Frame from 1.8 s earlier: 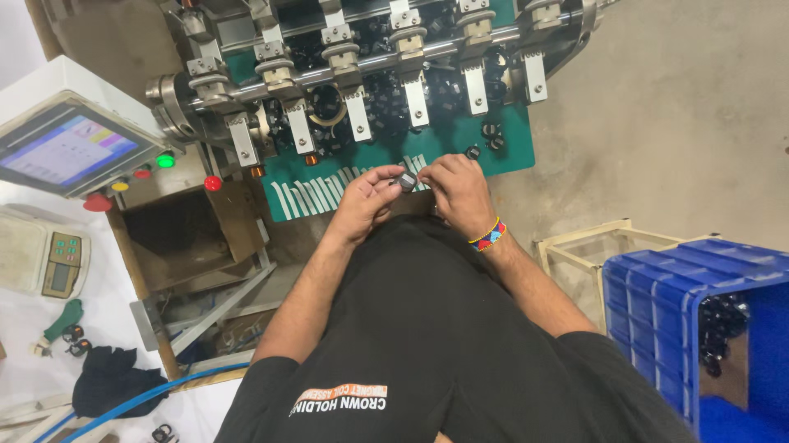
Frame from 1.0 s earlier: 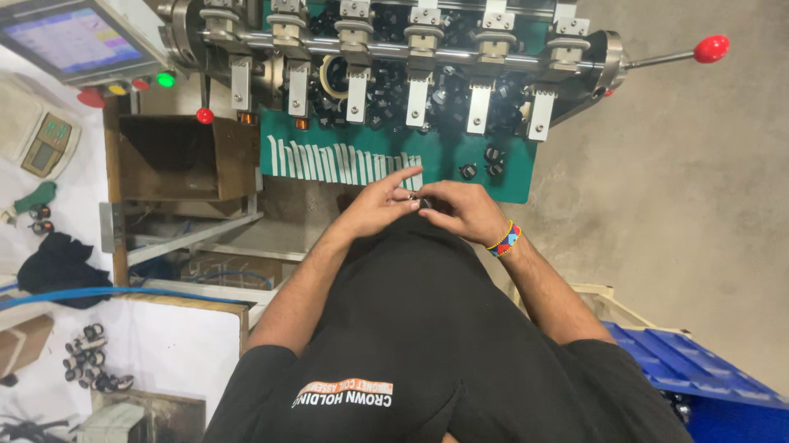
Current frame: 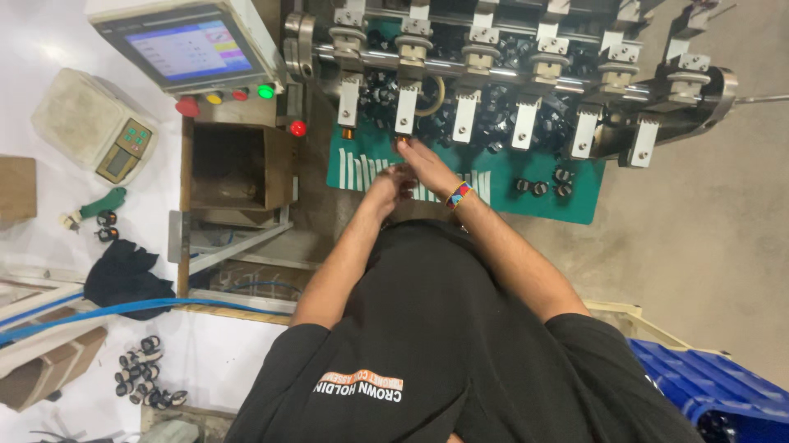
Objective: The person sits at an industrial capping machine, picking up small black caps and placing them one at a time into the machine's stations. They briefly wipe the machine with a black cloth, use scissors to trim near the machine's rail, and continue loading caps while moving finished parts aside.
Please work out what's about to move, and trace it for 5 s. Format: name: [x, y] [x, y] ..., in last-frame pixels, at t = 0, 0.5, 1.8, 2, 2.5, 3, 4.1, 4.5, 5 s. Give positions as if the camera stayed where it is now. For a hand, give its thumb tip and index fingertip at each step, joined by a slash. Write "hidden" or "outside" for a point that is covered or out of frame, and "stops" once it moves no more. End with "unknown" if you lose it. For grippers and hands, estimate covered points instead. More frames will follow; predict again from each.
copper coil on black bobbin: [402, 140] [402, 141] [515, 175] [485, 185] [449, 186] [449, 173] [494, 231] [536, 183] [531, 175]
white tape strip: [487, 186] [487, 186] [487, 186] [487, 186] [479, 181] [452, 187] [486, 231] hidden hidden
left hand: [415, 159]/[419, 160] [379, 144]/[378, 131] [484, 183]/[479, 169] [467, 194]/[455, 175] [443, 199]/[435, 173] [443, 185]/[447, 159] [474, 237]/[476, 233] [350, 111]/[334, 100] [356, 131]/[357, 133]
right hand: [404, 140]/[398, 140] [408, 139]/[401, 153] [482, 224]/[475, 231] [481, 193]/[487, 175] [466, 199]/[464, 193] [454, 210]/[451, 214] [493, 245]/[488, 222] [507, 184]/[528, 180] [392, 165]/[397, 147]

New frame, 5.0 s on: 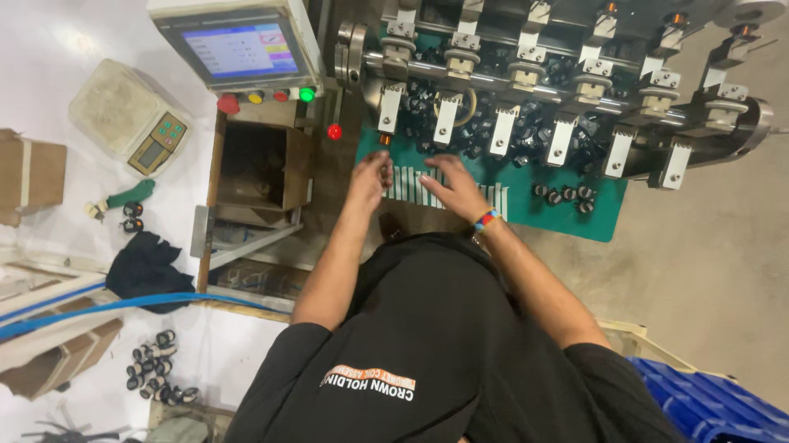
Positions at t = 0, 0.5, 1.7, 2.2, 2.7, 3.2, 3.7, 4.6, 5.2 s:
copper coil on black bobbin: [385, 139] [402, 182] [535, 198] [509, 212] [474, 173] [476, 203] [528, 200] [470, 187] [477, 212]
white tape strip: [504, 203] [504, 203] [504, 203] [504, 203] [504, 203] [504, 203] [514, 221] [469, 193] [471, 211]
left hand: [388, 143]/[389, 146] [387, 185]/[386, 165] [505, 206]/[502, 184] [478, 214]/[485, 197] [458, 187]/[455, 165] [463, 214]/[458, 194] [501, 216]/[505, 181] [459, 195]/[462, 168] [456, 217]/[473, 203]
right hand: [422, 179]/[427, 162] [409, 172]/[409, 199] [531, 212]/[526, 214] [503, 214]/[496, 218] [453, 225]/[447, 232] [500, 185]/[499, 177] [510, 202]/[510, 188] [472, 213]/[475, 218] [490, 210]/[487, 204]

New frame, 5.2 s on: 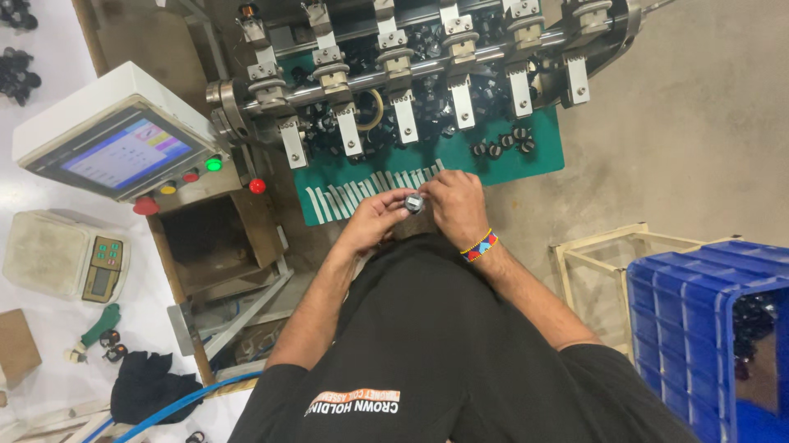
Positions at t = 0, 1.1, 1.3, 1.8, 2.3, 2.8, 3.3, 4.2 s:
copper coil on black bobbin: [414, 203] [509, 153] stops
handful of black plastic bobbins: hidden hidden hidden hidden hidden hidden [399, 177] [418, 192]
left hand: [405, 213]/[416, 192] [456, 179]/[433, 149] [447, 151]/[418, 112] [447, 138]/[431, 105] [439, 141]/[438, 119] [398, 118]/[405, 110] [400, 136]/[421, 142] [435, 162]/[444, 167]
right hand: [429, 194]/[424, 190] [499, 161]/[504, 137] [496, 194]/[495, 179] [507, 241]/[506, 239] [498, 245]/[495, 245] [460, 206]/[461, 200] [416, 145]/[418, 134] [438, 171]/[442, 157]

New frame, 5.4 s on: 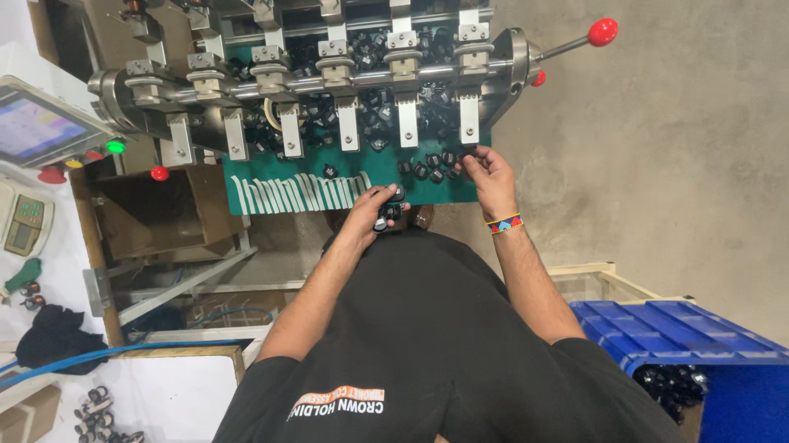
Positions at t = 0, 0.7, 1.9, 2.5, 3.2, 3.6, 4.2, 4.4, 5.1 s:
bunch of taped black coils: [445, 164] [445, 164] [433, 165] [431, 162] [348, 224] [226, 346] [177, 405] [177, 405] hidden
handful of black plastic bobbins: [390, 210] [331, 152] hidden hidden hidden hidden hidden hidden hidden
left hand: [396, 180]/[396, 189] [351, 134]/[347, 133] [311, 207]/[307, 208] [303, 280]/[296, 288] [288, 288]/[287, 287] [268, 313]/[264, 314] [255, 303]/[260, 296] [193, 259]/[195, 253] outside
right hand: [466, 155]/[465, 148] [387, 189]/[391, 197] [416, 183]/[408, 158] [418, 176]/[416, 154] [326, 213]/[327, 222] [228, 361]/[221, 349] [225, 315]/[203, 313] [310, 232]/[309, 219] [347, 230]/[354, 223]

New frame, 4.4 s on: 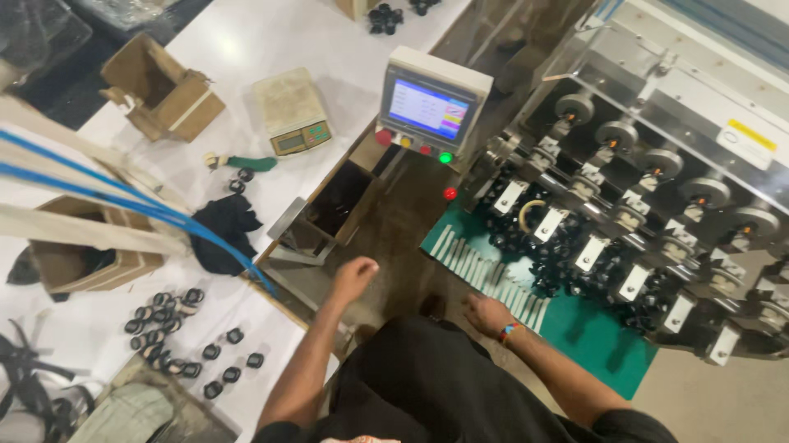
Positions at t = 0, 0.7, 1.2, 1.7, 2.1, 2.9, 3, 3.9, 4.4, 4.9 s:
cluster of empty black bobbins: [385, 18] [385, 18] [386, 17] [379, 31] [379, 36] [335, 71] [361, 115] [496, 310] [513, 310] [543, 333]
empty black bobbin: hidden hidden hidden hidden hidden hidden hidden [538, 307] [563, 314] [659, 366]
left hand: [384, 260]/[383, 256] [390, 41]/[388, 18] [409, 41]/[411, 6] [405, 46]/[396, 14] [401, 41]/[392, 24] [305, 32]/[347, 27] [335, 79]/[378, 79] [519, 297]/[513, 314] [538, 295]/[528, 315] [557, 313]/[553, 335]
right hand: [461, 309]/[462, 297] [483, 330]/[485, 327] [441, 316]/[447, 316] [433, 330]/[440, 330] [428, 331]/[436, 331] [464, 332]/[469, 327] [484, 329]/[477, 325] [529, 311]/[532, 305] [559, 323]/[558, 316] [661, 370]/[647, 358]

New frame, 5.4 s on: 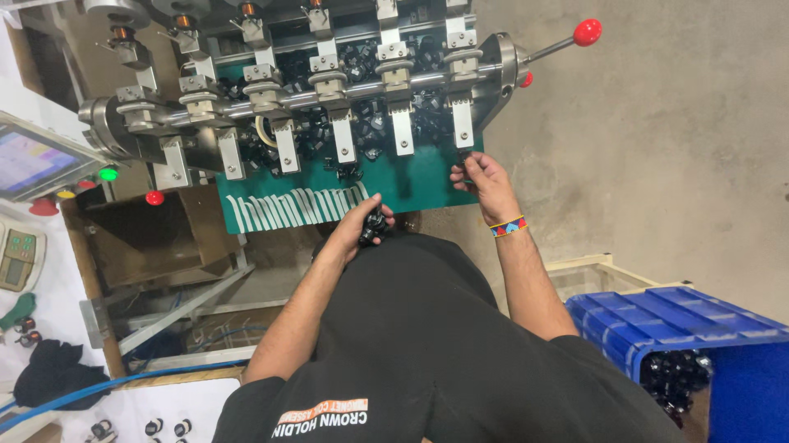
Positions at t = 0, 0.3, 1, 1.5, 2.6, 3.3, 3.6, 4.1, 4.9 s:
cluster of empty black bobbins: [374, 226] [375, 226] [380, 224] [375, 218] [347, 202] [322, 214] hidden hidden [277, 208]
empty black bobbin: hidden hidden [390, 199] [406, 177] [407, 164] stops
empty black bobbin: hidden hidden hidden hidden [348, 195] [345, 175] stops
empty black bobbin: hidden hidden hidden hidden hidden hidden [333, 204] [323, 199] [342, 178]
left hand: [375, 194]/[388, 215] [379, 197]/[389, 214] [390, 192]/[399, 202] [382, 195]/[395, 191] [365, 200]/[359, 176] [336, 211]/[331, 195] [332, 213]/[321, 178] [321, 210]/[312, 188] [288, 211]/[275, 192]
right hand: [470, 160]/[462, 158] [469, 157]/[462, 157] [394, 213]/[402, 182] [421, 173]/[416, 168] [374, 190]/[372, 187] [372, 168]/[367, 170] [335, 200]/[332, 197] [328, 198]/[328, 193] [310, 202]/[312, 196]

